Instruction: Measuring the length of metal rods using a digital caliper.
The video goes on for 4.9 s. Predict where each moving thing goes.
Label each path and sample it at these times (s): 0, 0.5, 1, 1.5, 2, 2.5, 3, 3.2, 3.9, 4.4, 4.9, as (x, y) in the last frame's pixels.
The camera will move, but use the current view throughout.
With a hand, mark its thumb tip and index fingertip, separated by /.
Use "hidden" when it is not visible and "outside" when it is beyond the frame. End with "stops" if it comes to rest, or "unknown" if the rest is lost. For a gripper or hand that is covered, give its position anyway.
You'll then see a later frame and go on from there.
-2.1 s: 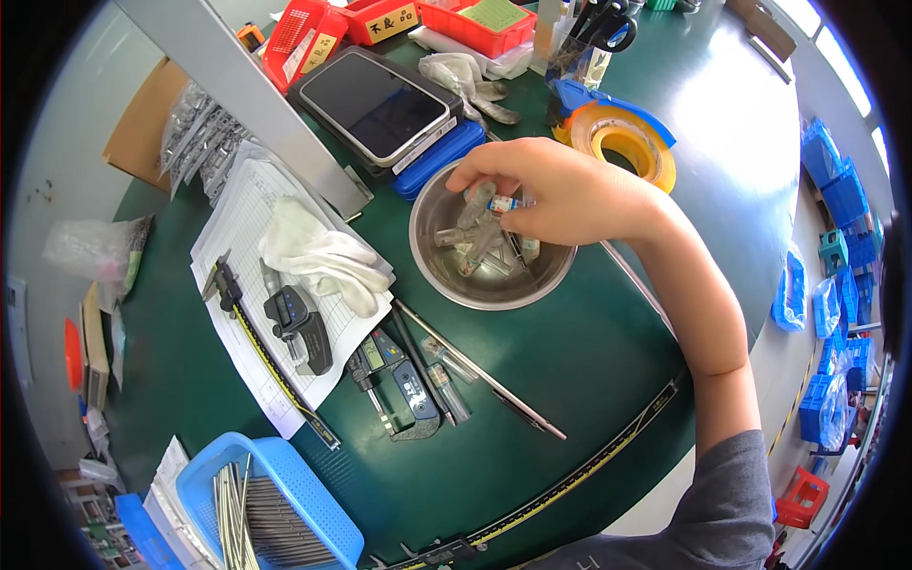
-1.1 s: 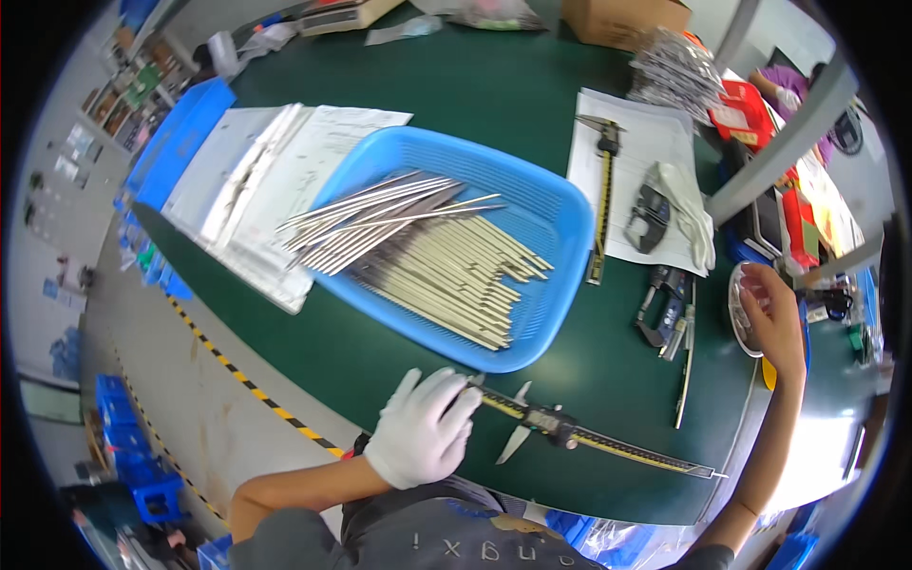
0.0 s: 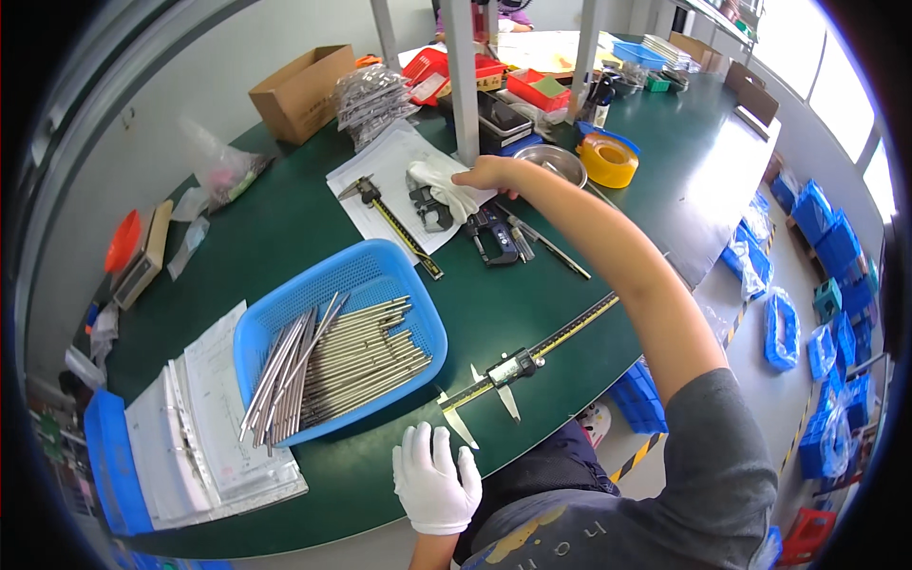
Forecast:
long steel rod: (546, 244) (546, 244) (546, 244) (546, 244) (547, 240) (544, 239) (431, 472) (445, 476) (427, 495) (420, 501) (411, 506)
digital micrometer: (492, 237) (492, 237) (488, 256) (488, 270) stops
dark thin plug gauge: hidden hidden hidden hidden hidden hidden (539, 431) (492, 443) (498, 459) (515, 457) (521, 454)
left hand: (462, 454)/(442, 433) (456, 451)/(438, 433) (454, 450)/(436, 433) (453, 453)/(435, 433) (455, 451)/(435, 432) (478, 435)/(472, 401) (441, 462)/(460, 444) (451, 474)/(460, 455) (456, 476)/(460, 459) (464, 483)/(467, 461) (466, 486)/(468, 463)
right hand: (444, 183)/(473, 176) (427, 211)/(431, 195) (450, 238)/(452, 191) (537, 245)/(545, 234) (549, 235)/(556, 231) (576, 281)/(582, 281) (536, 437)/(533, 424) (507, 437)/(503, 436) (504, 457)/(512, 440) (516, 460)/(533, 440) (524, 455)/(522, 445)

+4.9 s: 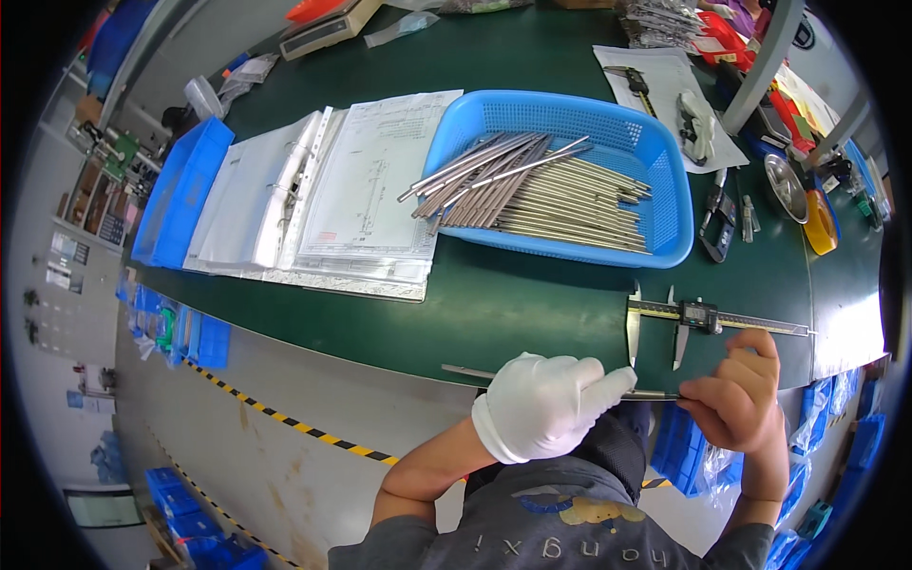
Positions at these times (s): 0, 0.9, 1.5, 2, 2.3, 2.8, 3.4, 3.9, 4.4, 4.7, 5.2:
long steel rod: (556, 386) (533, 372) (540, 386) (544, 381) (544, 380) (542, 381) (572, 370) (466, 364) (463, 357) (469, 353) (473, 344)
dark thin plug gauge: (681, 398) (675, 379) (674, 398) (674, 392) (680, 397) (670, 398) (686, 396) (602, 419) (594, 396) (605, 401) (621, 397)
left hand: (599, 398)/(629, 375) (564, 383)/(599, 362) (569, 390)/(607, 371) (583, 395)/(616, 369) (603, 398)/(631, 369) (597, 401)/(626, 375) (557, 366)/(570, 351) (387, 302)/(390, 349) (372, 295)/(389, 347) (378, 304)/(393, 348) (378, 301)/(390, 342)
right hand: (679, 401)/(694, 389) (660, 399)/(687, 379) (656, 403)/(684, 392) (661, 401)/(674, 388) (664, 402)/(675, 389) (660, 410)/(673, 399) (659, 404)/(674, 392) (590, 419)/(608, 414) (576, 408)/(588, 400) (583, 405)/(601, 392) (593, 394)/(609, 386)

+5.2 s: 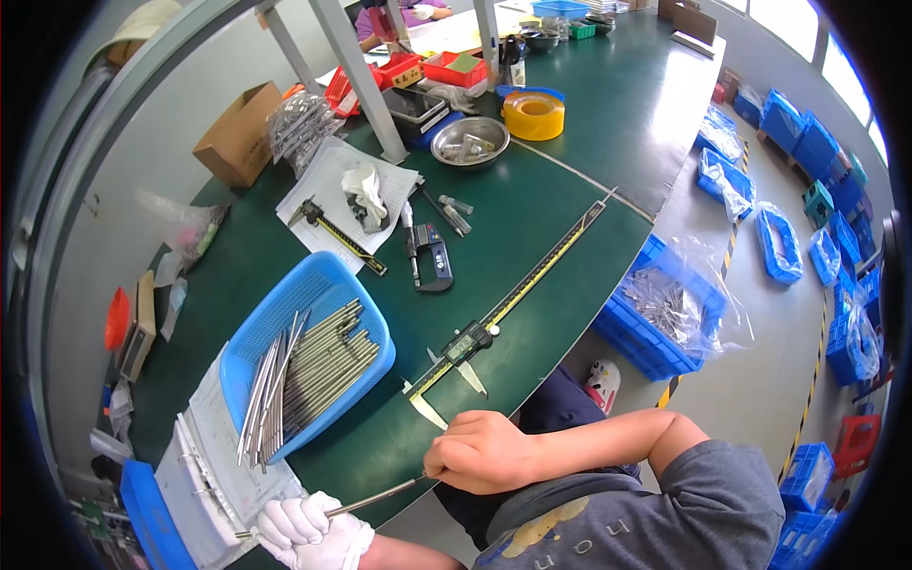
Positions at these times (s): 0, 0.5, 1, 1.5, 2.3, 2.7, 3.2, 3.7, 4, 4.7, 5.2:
long steel rod: (331, 513) (321, 473) (322, 431) (360, 400) (393, 467) (390, 477) (394, 477) (406, 472) (418, 469) (415, 468) (420, 462)
dark thin plug gauge: (425, 477) (465, 317) (490, 208) stops
clear plastic gauge tube: hidden hidden hidden (423, 198) (409, 433) (392, 445) (395, 451) (420, 446) (424, 445) (433, 444) (403, 438)
silver pin gauge: hidden hidden hidden hidden hidden hidden (416, 437) (413, 425) (399, 437) stops
left hand: (255, 532)/(288, 545) (238, 497)/(276, 508) (243, 431)/(264, 430) (319, 374)/(339, 380) (379, 431)/(394, 435) (354, 447)/(378, 449) (360, 444)/(382, 441) (386, 436)/(403, 434) (409, 434)/(419, 432) (401, 437)/(415, 440) (414, 433)/(424, 428)
right hand: (427, 480)/(433, 466) (442, 413)/(439, 400) (485, 156)/(489, 153) (454, 200)/(425, 193) (420, 448)/(414, 422) (419, 448)/(412, 417) (426, 424)/(421, 421) (423, 401)/(422, 399) (402, 435)/(398, 424) (426, 448)/(398, 430) (410, 443)/(395, 431)

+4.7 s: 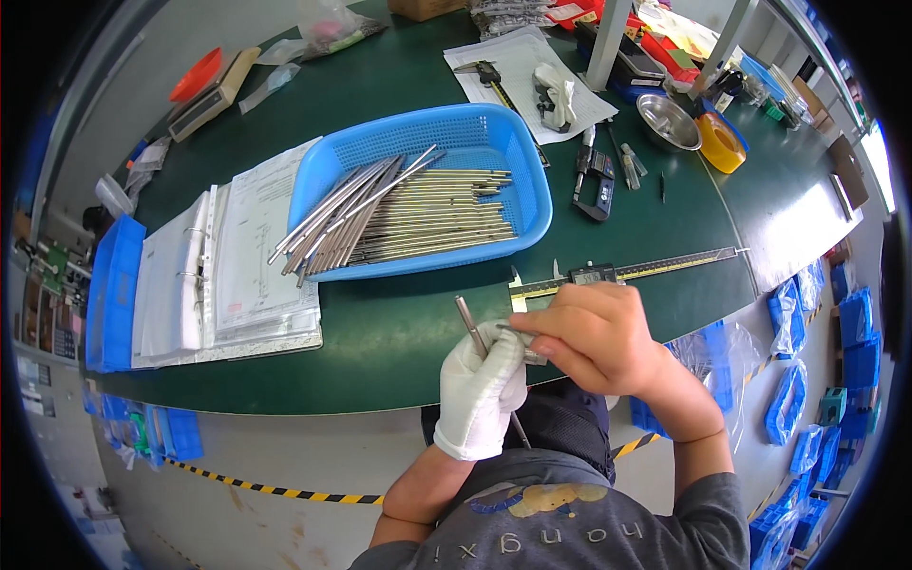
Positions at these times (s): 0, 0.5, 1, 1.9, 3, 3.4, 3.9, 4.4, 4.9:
long steel rod: (493, 370) (497, 366) (455, 347) (393, 336) (483, 366) (488, 357) (450, 349) hidden hidden
clear plastic gauge tube: (530, 355) (508, 332) (484, 308) (385, 284) (501, 323) (529, 336) (639, 185) (660, 128) hidden
silver pin gauge: (513, 329) (506, 328) (555, 348) (501, 390) (524, 326) hidden hidden hidden hidden
left hand: (503, 330)/(511, 341) (516, 333)/(520, 334) (453, 297)/(487, 303) (337, 289)/(378, 262) (456, 305)/(498, 308) (481, 311)/(514, 315) (383, 284)/(440, 303) (322, 321)/(364, 335) (376, 348)/(402, 376)
right hand: (529, 356)/(522, 321) (516, 342)/(522, 320) (548, 351)/(573, 343) (514, 397)/(532, 392) (532, 327)/(543, 311) (522, 352)/(542, 319) (651, 206)/(655, 190) (674, 128)/(673, 121) (659, 137)/(651, 126)

